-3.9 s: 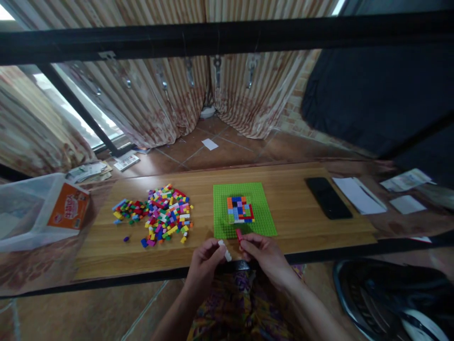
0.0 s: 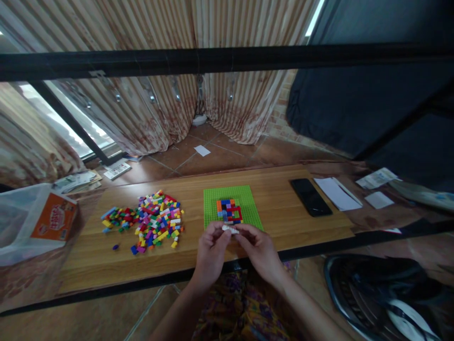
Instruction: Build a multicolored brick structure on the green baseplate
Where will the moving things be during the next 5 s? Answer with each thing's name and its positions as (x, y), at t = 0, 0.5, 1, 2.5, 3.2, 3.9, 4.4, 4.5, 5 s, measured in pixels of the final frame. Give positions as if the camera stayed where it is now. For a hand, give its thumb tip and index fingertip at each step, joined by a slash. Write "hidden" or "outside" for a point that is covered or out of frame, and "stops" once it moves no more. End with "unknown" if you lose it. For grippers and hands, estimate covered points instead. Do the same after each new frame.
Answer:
long white brick: (230, 229) (229, 235) (191, 239) (188, 236) stops
small yellow brick: (174, 244) (174, 244) hidden (237, 205) stops
left hand: (232, 231)/(229, 230) (219, 238)/(219, 231) (175, 253)/(172, 246) (240, 220)/(239, 207) (242, 221)/(240, 208) (242, 221)/(241, 207) (205, 253)/(207, 242) (184, 258)/(188, 249) (133, 259)/(130, 253)
right hand: (236, 235)/(232, 229) (233, 240)/(230, 237) (195, 242)/(195, 246) (240, 205)/(238, 206) (239, 204)/(239, 204) (235, 204)/(239, 205) (243, 201)/(244, 204) (250, 200)/(252, 201) (265, 208)/(267, 210)

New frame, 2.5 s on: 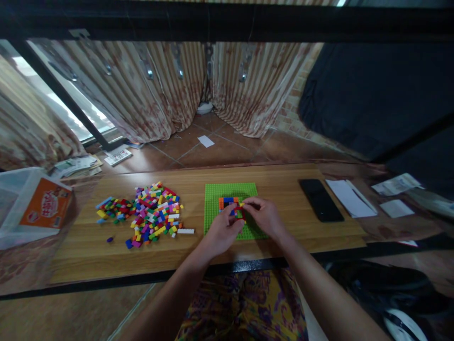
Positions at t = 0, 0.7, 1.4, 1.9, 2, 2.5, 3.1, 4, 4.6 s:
left hand: (244, 222)/(242, 206) (245, 221)/(243, 207) (245, 222)/(244, 207) (203, 255)/(206, 242) (181, 258)/(185, 247) (128, 254)/(125, 247) (132, 249)/(134, 237) (111, 232)/(114, 225) (113, 228)/(115, 226)
right hand: (244, 205)/(241, 205) (243, 203)/(242, 203) (239, 202)/(242, 203) (247, 200)/(248, 203) (256, 199)/(257, 201) (271, 209)/(272, 211) (266, 215)/(267, 213) unknown

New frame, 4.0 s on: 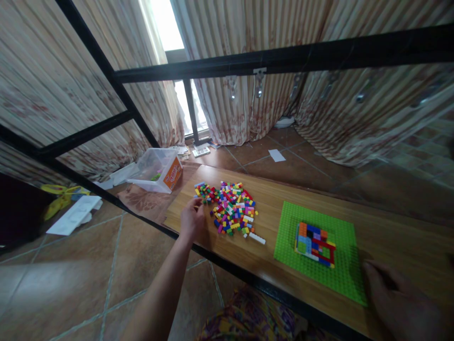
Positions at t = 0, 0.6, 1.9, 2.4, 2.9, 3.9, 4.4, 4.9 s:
left hand: (203, 205)/(204, 200) (206, 203)/(205, 202) (323, 233)/(318, 237) (327, 234)/(322, 235) (327, 234)/(325, 236) (327, 231)/(323, 232) (319, 223)/(315, 226) (324, 228)/(314, 230)

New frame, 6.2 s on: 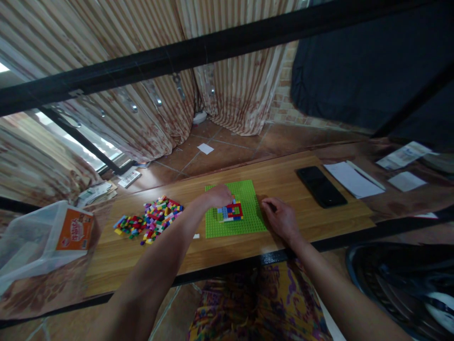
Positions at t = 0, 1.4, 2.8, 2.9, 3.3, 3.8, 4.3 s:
left hand: (230, 201)/(230, 205) (235, 214)/(240, 216) (205, 231)/(211, 224) (199, 235)/(206, 228) (151, 256)/(154, 250) (155, 254)/(153, 249) (150, 257)/(149, 248)
right hand: (265, 204)/(261, 205) (234, 199)/(235, 201) (233, 201)/(237, 198) (232, 201)/(238, 199) (246, 201)/(248, 198) (248, 219)/(250, 215) (226, 240)/(226, 238)

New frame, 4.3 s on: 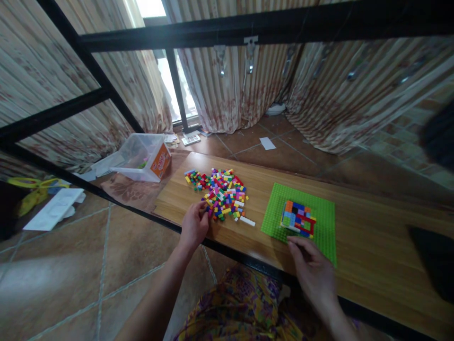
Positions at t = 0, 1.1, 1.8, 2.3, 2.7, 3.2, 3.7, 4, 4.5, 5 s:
left hand: (208, 212)/(208, 204) (213, 217)/(215, 217) (220, 216)/(220, 212) (233, 216)/(236, 213) stops
right hand: (291, 243)/(286, 241) (221, 216)/(221, 217) (310, 219)/(304, 215) (314, 212)/(306, 205) (311, 214)/(300, 202) (309, 214)/(300, 200) (315, 210)/(309, 199) (309, 206)/(311, 200) (306, 207)/(305, 201) (264, 223)/(260, 215)

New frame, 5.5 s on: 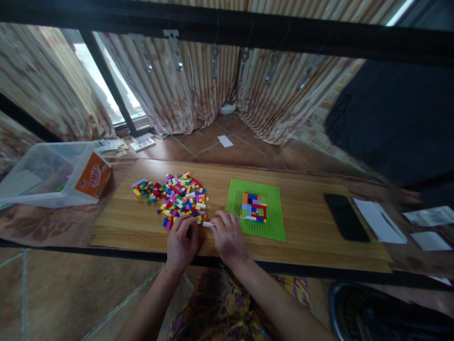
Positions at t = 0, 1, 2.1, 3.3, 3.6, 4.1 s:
long white brick: (209, 224) (258, 207) stops
left hand: (195, 225)/(198, 222) (196, 224)/(199, 221) (196, 224)/(200, 221) (197, 224)/(200, 221) (197, 224)/(200, 222) (182, 226)/(186, 222)
right hand: (212, 225)/(210, 227) (263, 209)/(261, 209) (270, 200)/(268, 199) (265, 203)/(264, 200) (262, 204)/(263, 200) (276, 205)/(268, 204)

